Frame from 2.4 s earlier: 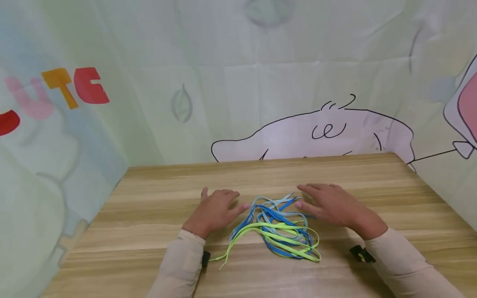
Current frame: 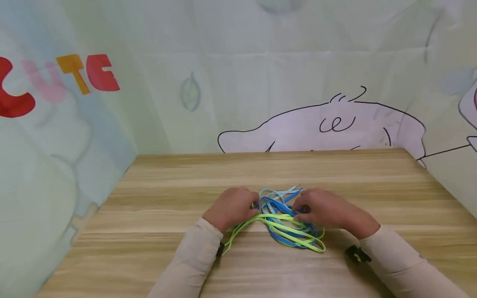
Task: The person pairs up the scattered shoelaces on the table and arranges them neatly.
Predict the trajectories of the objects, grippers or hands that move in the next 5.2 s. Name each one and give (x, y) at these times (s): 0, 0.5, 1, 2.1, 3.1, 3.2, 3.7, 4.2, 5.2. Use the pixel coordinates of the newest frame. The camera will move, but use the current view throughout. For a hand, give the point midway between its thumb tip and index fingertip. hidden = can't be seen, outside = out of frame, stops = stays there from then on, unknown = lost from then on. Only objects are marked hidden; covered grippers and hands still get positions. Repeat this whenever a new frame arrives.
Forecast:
blue shoelace: (282, 207) (283, 207) (284, 209) (285, 204) (290, 193) (290, 192) (297, 180) (297, 178) (294, 163)
left hand: (248, 208) (248, 209) (247, 212) (257, 202) (266, 199) (264, 197) (258, 187) (248, 178) (228, 160)
right hand: (285, 215) (286, 217) (289, 220) (284, 208) (286, 195) (286, 194) (292, 184) (298, 178) (310, 165)

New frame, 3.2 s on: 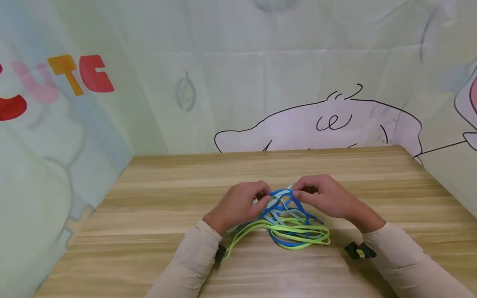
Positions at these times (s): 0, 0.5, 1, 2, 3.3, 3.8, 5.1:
blue shoelace: (287, 191) (293, 179) (293, 177) (290, 162) (289, 156) (287, 153) (282, 148)
left hand: (261, 196) (255, 187) (244, 178) (224, 160) (205, 154) (196, 153) (185, 154)
right hand: (283, 194) (289, 184) (295, 177) (307, 164) (322, 154) (332, 150) (346, 139)

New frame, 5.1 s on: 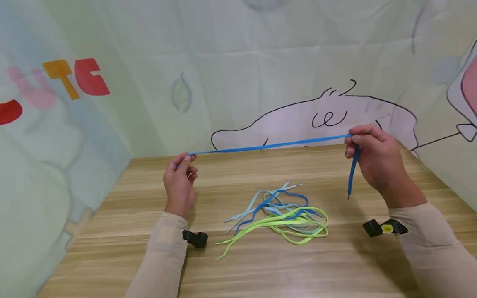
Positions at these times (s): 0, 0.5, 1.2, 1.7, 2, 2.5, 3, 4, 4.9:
blue shoelace: (277, 145) (272, 151) (273, 156) (271, 159) (272, 160) (272, 161) (270, 170) (268, 177) (268, 176)
left hand: (181, 154) (177, 158) (178, 160) (175, 161) (174, 162) (171, 163) (170, 164) (175, 166) (176, 168)
right hand: (340, 134) (340, 138) (342, 147) (342, 148) (343, 148) (344, 151) (341, 154) (334, 157) (339, 157)

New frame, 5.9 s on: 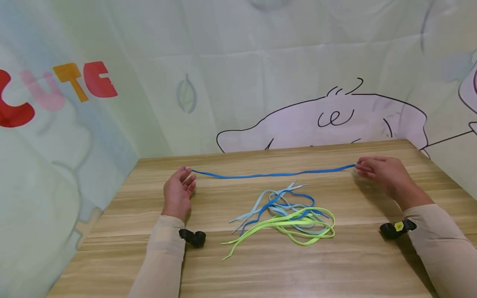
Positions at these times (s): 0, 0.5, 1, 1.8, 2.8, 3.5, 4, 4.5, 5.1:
left hand: (178, 168) (177, 169) (194, 167) (226, 173) (259, 196) (267, 203) (266, 213) (264, 210) (267, 198)
right hand: (349, 159) (354, 155) (350, 155) (325, 160) (298, 173) (290, 186) (288, 191) (289, 194) (285, 201)

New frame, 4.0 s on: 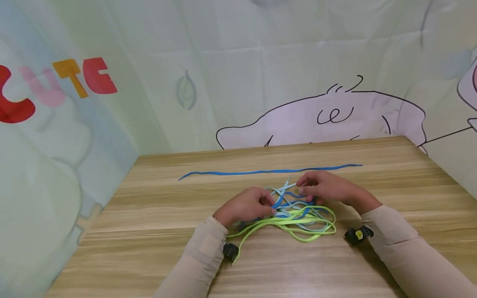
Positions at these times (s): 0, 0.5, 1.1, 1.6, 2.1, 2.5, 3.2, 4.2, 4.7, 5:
blue shoelace: (292, 196) (291, 199) (289, 195) (292, 181) (292, 172) (290, 169) (293, 164) (291, 156) (289, 154) (289, 153)
left hand: (266, 209) (263, 206) (266, 194) (255, 182) (246, 173) (240, 171) (232, 169) (216, 161) (208, 159) (206, 160)
right hand: (288, 188) (288, 191) (284, 198) (288, 186) (290, 177) (295, 172) (305, 160) (317, 148) (322, 146) (323, 146)

